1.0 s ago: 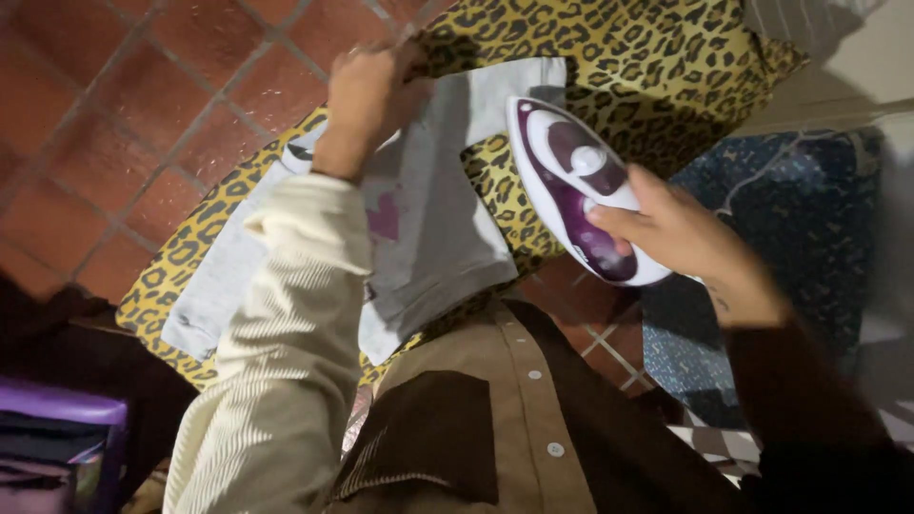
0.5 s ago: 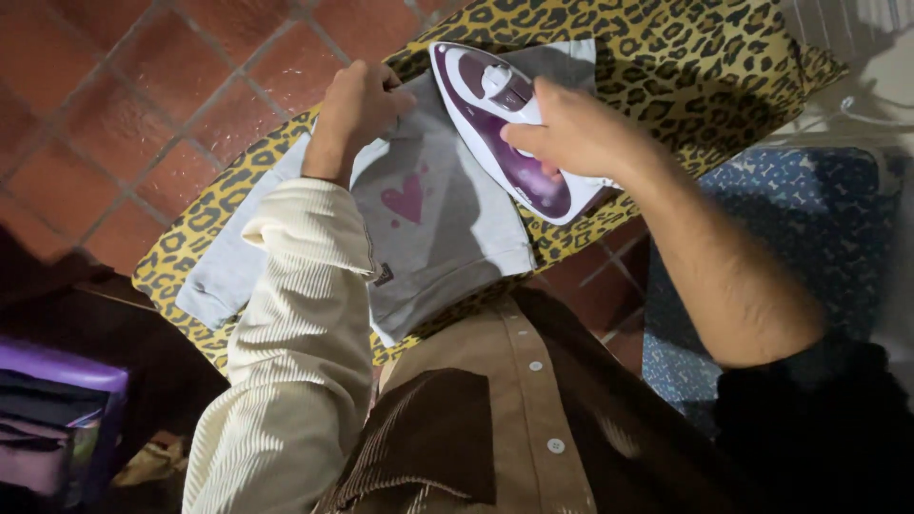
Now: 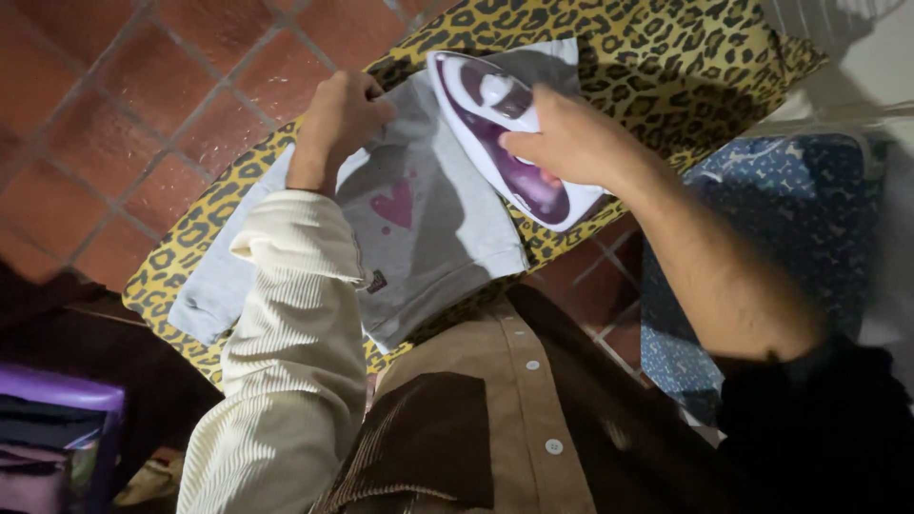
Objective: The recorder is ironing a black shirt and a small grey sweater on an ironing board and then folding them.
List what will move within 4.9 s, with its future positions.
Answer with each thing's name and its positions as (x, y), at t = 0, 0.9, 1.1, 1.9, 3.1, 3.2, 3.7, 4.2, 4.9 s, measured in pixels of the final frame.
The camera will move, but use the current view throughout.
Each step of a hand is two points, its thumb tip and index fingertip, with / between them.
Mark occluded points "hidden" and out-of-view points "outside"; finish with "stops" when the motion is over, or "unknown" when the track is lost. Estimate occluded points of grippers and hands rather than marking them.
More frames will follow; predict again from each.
purple and white iron: (517, 140) (596, 143) (586, 132) (491, 143) (653, 32) (663, 25) (705, 39) (714, 56) (714, 56)
left hand: (387, 107)/(380, 105) (391, 98)/(382, 100) (387, 104)/(353, 63) (400, 213)/(356, 176) (426, 224)/(391, 176) (424, 223)/(393, 176) (430, 226)/(399, 174) (431, 241)/(402, 190) (270, 197)/(251, 195)
right hand: (509, 145)/(534, 123) (589, 124)/(599, 128) (583, 121)/(593, 122) (491, 123)/(514, 118) unknown

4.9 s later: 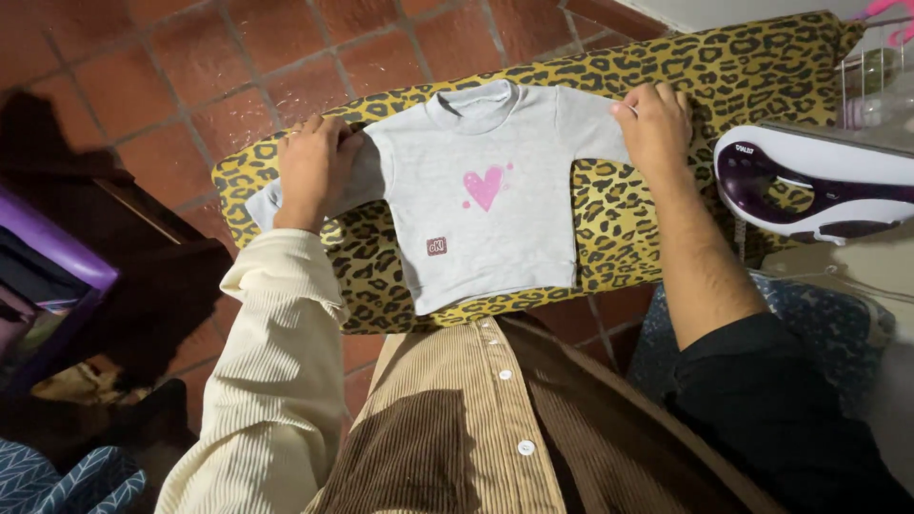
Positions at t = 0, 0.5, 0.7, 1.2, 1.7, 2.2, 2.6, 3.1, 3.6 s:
small grey sweater with pink heart: (483, 200) (478, 148) (470, 74) (475, 167) (472, 169) (481, 164) (475, 162) (475, 158) (469, 147)
left hand: (358, 143)/(341, 134) (260, 153)/(260, 142) (198, 122)/(197, 97) (313, 266)/(316, 261) (270, 256)/(274, 234) (495, 246)/(501, 233) (485, 239)/(497, 216) (478, 244)/(458, 197) (474, 257)/(463, 210)
right hand: (611, 110)/(628, 104) (662, 72)/(675, 51) (749, 19)/outside (669, 192)/(654, 182) (691, 174)/(711, 165) (681, 175)/(704, 163) (687, 173)/(708, 160) (698, 170)/(719, 157) (479, 251)/(471, 232)

